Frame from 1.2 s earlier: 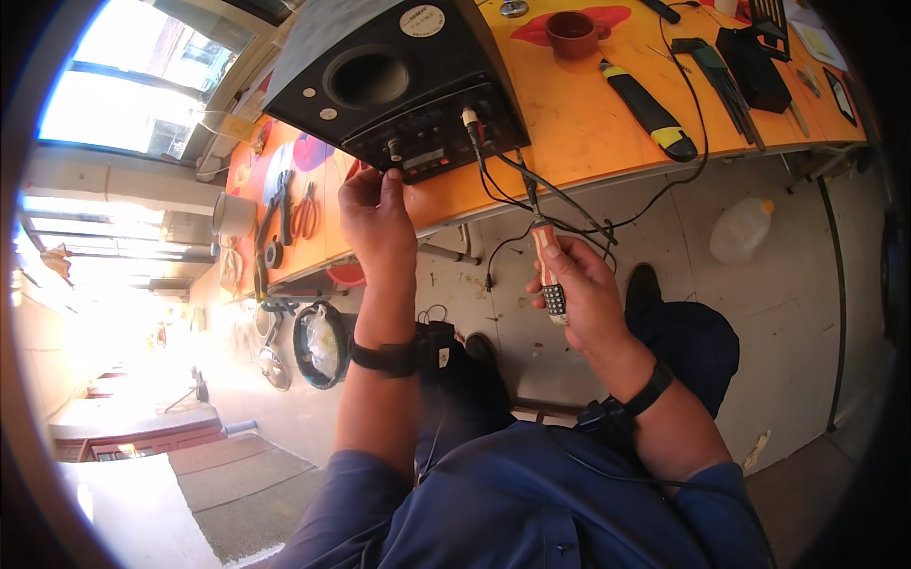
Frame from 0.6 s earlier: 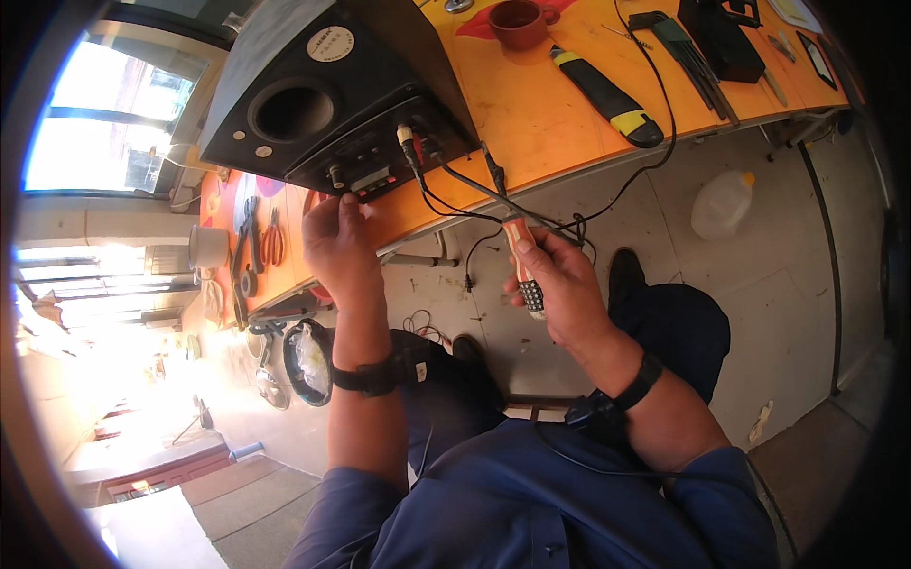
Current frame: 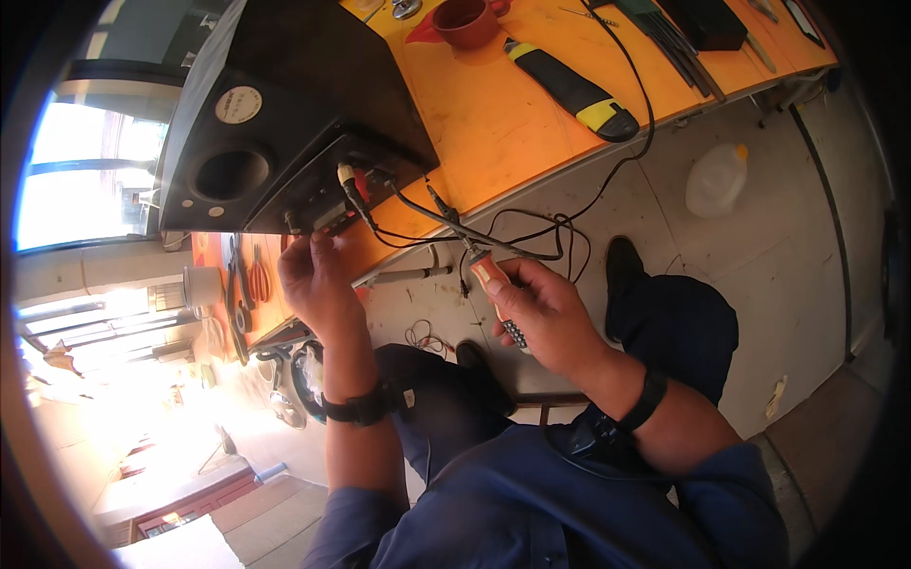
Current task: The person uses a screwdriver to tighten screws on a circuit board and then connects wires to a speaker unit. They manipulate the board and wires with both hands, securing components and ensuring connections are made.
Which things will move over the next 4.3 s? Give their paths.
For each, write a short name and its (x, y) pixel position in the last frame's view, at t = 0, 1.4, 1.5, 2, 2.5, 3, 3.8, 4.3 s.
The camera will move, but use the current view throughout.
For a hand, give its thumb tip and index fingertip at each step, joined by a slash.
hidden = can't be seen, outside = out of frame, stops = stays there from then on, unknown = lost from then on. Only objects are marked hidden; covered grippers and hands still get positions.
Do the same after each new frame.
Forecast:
orange-handled screwdriver: (480, 265) (474, 262) (474, 261) (476, 260) (485, 262) (486, 259) (477, 263) (456, 275)
left hand: (315, 235)/(314, 238) (311, 235)/(310, 239) (311, 236)/(310, 240) (313, 236)/(311, 240) (327, 252)/(322, 237) (343, 256)/(330, 237) (456, 252)/(461, 244) (439, 251)/(447, 243)
right hand: (491, 283)/(481, 281) (486, 283)/(475, 282) (486, 283)/(475, 282) (487, 281)/(476, 281) (492, 277)/(484, 280) (496, 275)/(486, 280) (481, 287)/(472, 279) (460, 302)/(455, 296)

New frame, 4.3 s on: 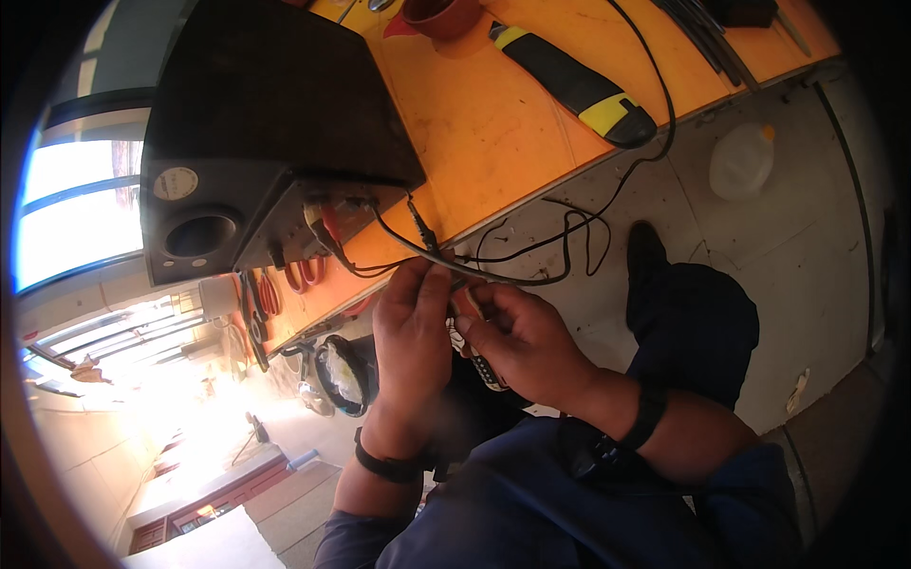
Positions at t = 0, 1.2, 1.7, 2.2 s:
orange-handled screwdriver: (457, 292) (460, 314) (450, 348) (471, 377)
left hand: (437, 268)/(446, 256) (442, 286)/(461, 278) (438, 328)/(457, 320) (470, 355)/(481, 352)
right hand: (461, 322)/(458, 311) (461, 203)/(450, 189) (520, 171)/(501, 158) (612, 287)/(600, 269)

